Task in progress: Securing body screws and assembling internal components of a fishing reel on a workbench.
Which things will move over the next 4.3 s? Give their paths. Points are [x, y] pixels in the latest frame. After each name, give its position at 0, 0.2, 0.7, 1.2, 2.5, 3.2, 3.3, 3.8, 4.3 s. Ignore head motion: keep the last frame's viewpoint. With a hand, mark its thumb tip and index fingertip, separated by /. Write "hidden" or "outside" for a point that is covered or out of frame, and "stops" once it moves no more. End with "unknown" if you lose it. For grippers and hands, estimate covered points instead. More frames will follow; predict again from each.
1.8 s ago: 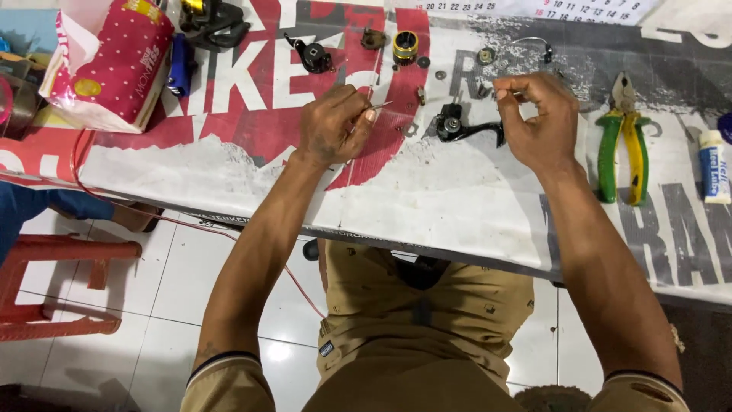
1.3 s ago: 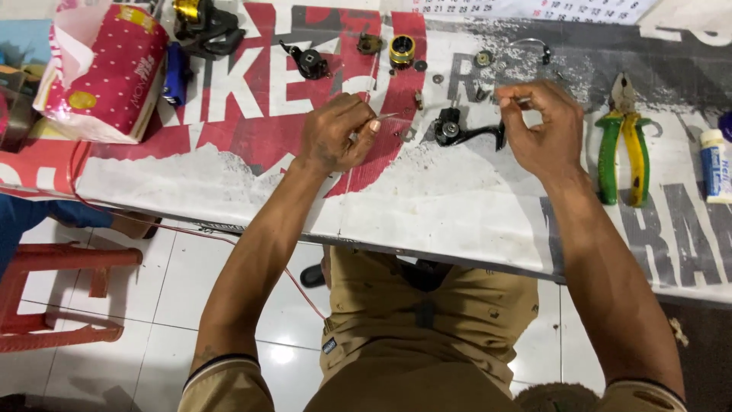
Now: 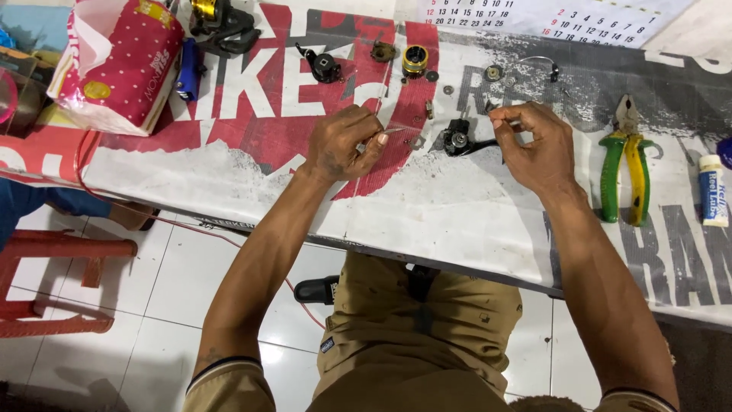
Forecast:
thin metal shaft: [392, 130] [394, 134] [394, 137] [396, 139] [456, 129] [421, 78] [427, 77] stops
left hand: [384, 134]/[374, 147] [386, 137]/[376, 148] [384, 139]/[375, 149] [386, 141]/[376, 151] [448, 129]/[428, 136] [412, 85]/[398, 99] [416, 84]/[402, 100] stops
right hand: [499, 120]/[496, 117] [501, 121]/[497, 117] [492, 125]/[488, 120] [488, 124]/[481, 120] [480, 133]/[468, 124] [472, 133]/[467, 125] [469, 137]/[464, 130] [464, 142]/[459, 128] [464, 141]/[458, 127]

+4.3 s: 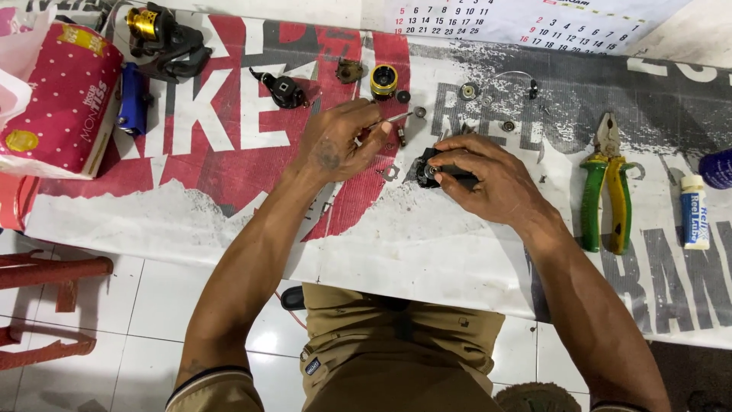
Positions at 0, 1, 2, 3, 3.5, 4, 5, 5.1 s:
thin metal shaft: [396, 118] [395, 115] [399, 120] [401, 125] [402, 130] [411, 125] stops
left hand: [383, 124]/[365, 142] [387, 123]/[373, 138] [388, 129]/[373, 142] [393, 135]/[374, 151] [395, 134]/[374, 151] [401, 131]/[383, 147] stops

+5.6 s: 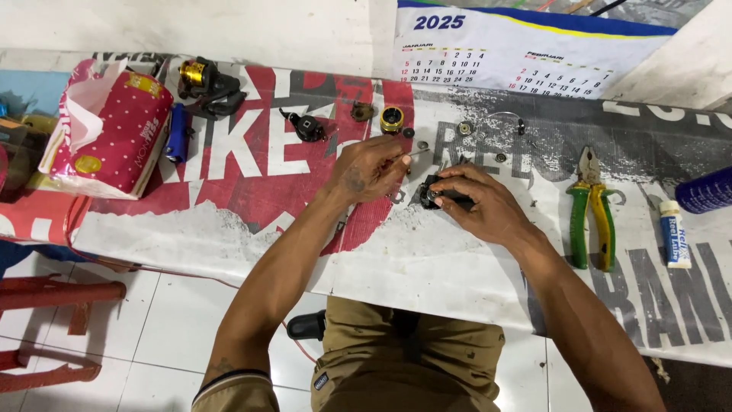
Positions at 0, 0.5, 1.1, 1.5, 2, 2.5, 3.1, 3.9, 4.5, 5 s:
thin metal shaft: [413, 153] [410, 156] [409, 167] [409, 171] [418, 168] [424, 174] [416, 144] [417, 146] [410, 145] [419, 142]
left hand: [405, 162]/[389, 175] [399, 163]/[387, 175] [401, 172]/[385, 182] [400, 174]/[381, 189] [410, 171]/[390, 186] [418, 178]/[401, 189] [411, 145]/[395, 167] [409, 149]/[398, 164] [406, 147]/[391, 166] [411, 146]/[399, 164]

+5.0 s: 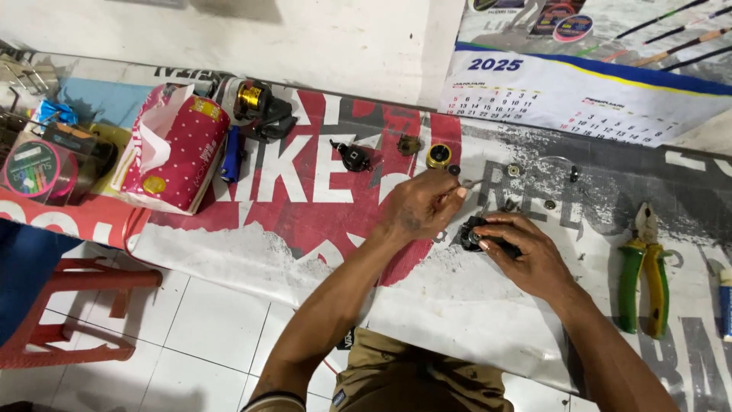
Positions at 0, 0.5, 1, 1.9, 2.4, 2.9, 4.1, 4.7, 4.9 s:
thin metal shaft: [469, 185] [469, 189] [473, 201] [476, 215] [474, 217] stops
left hand: [461, 190]/[445, 205] [463, 192]/[447, 207] [467, 202]/[443, 218] [464, 220]/[445, 230] stops
right hand: [483, 243]/[477, 231] [482, 244]/[477, 231] [480, 243]/[477, 233] [496, 221]/[497, 209] [485, 223]/[486, 208] stops

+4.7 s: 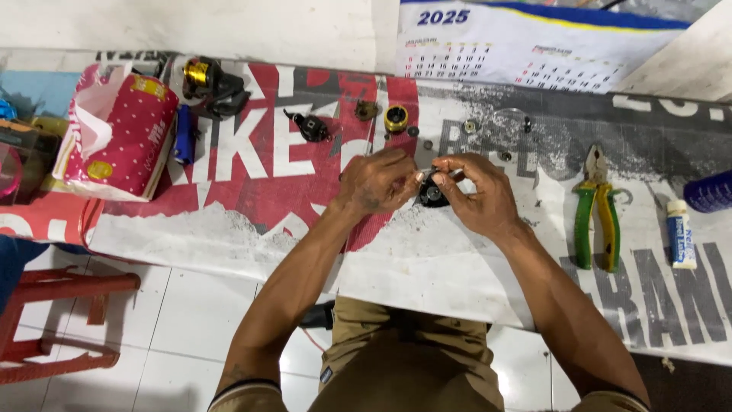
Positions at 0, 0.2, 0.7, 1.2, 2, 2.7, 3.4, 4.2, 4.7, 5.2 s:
thin metal shaft: [426, 172] [426, 171] [427, 170] [430, 171] [445, 216] [438, 241] [438, 232] [437, 223] [437, 199] [438, 192]
left hand: [417, 174]/[402, 184] [416, 175]/[402, 185] [416, 175]/[401, 185] [420, 177]/[404, 185] [437, 224]/[415, 227] [431, 251]/[418, 246] [431, 237]/[413, 239] [430, 226]/[415, 233] [429, 201]/[414, 212] [433, 196]/[416, 206]
right hand: [437, 172]/[437, 157] [439, 173]/[438, 159] [439, 175]/[438, 158] [440, 175]/[438, 163] [457, 222]/[460, 215] [448, 242]/[447, 231] [450, 234]/[448, 227] [450, 229]/[449, 221] [450, 203]/[446, 194] [450, 197]/[449, 184]

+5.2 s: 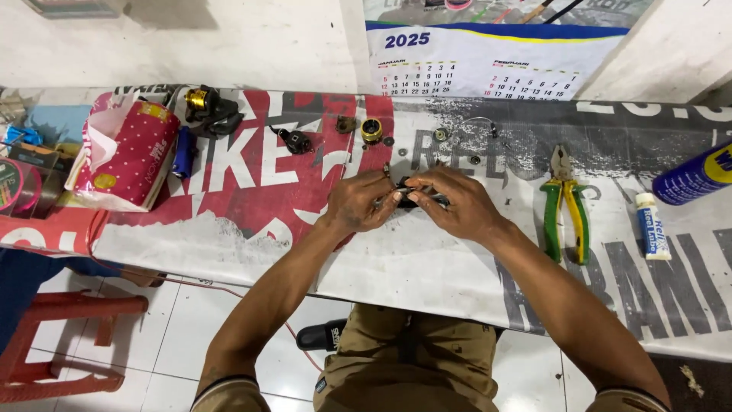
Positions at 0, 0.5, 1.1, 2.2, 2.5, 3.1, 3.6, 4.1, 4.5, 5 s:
thin metal shaft: [403, 190] [405, 187] [407, 186] [406, 189] [401, 187] [389, 163] [388, 164] [392, 164] [397, 165] [403, 162]
left hand: [396, 193]/[384, 205] [397, 189]/[385, 201] [398, 190]/[387, 202] [397, 191]/[386, 203] [392, 188]/[381, 202] [383, 161]/[370, 182] [384, 166]/[371, 185] [387, 167]/[376, 186] [393, 165]/[379, 182] [399, 162]/[382, 181]
right hand: [414, 194]/[412, 183] [414, 191]/[412, 180] [416, 192]/[416, 180] [414, 193]/[414, 181] [409, 191]/[409, 179] [396, 163]/[394, 149] [394, 166]/[394, 152] [400, 167]/[398, 151] [402, 167]/[402, 152] [410, 166]/[410, 155]

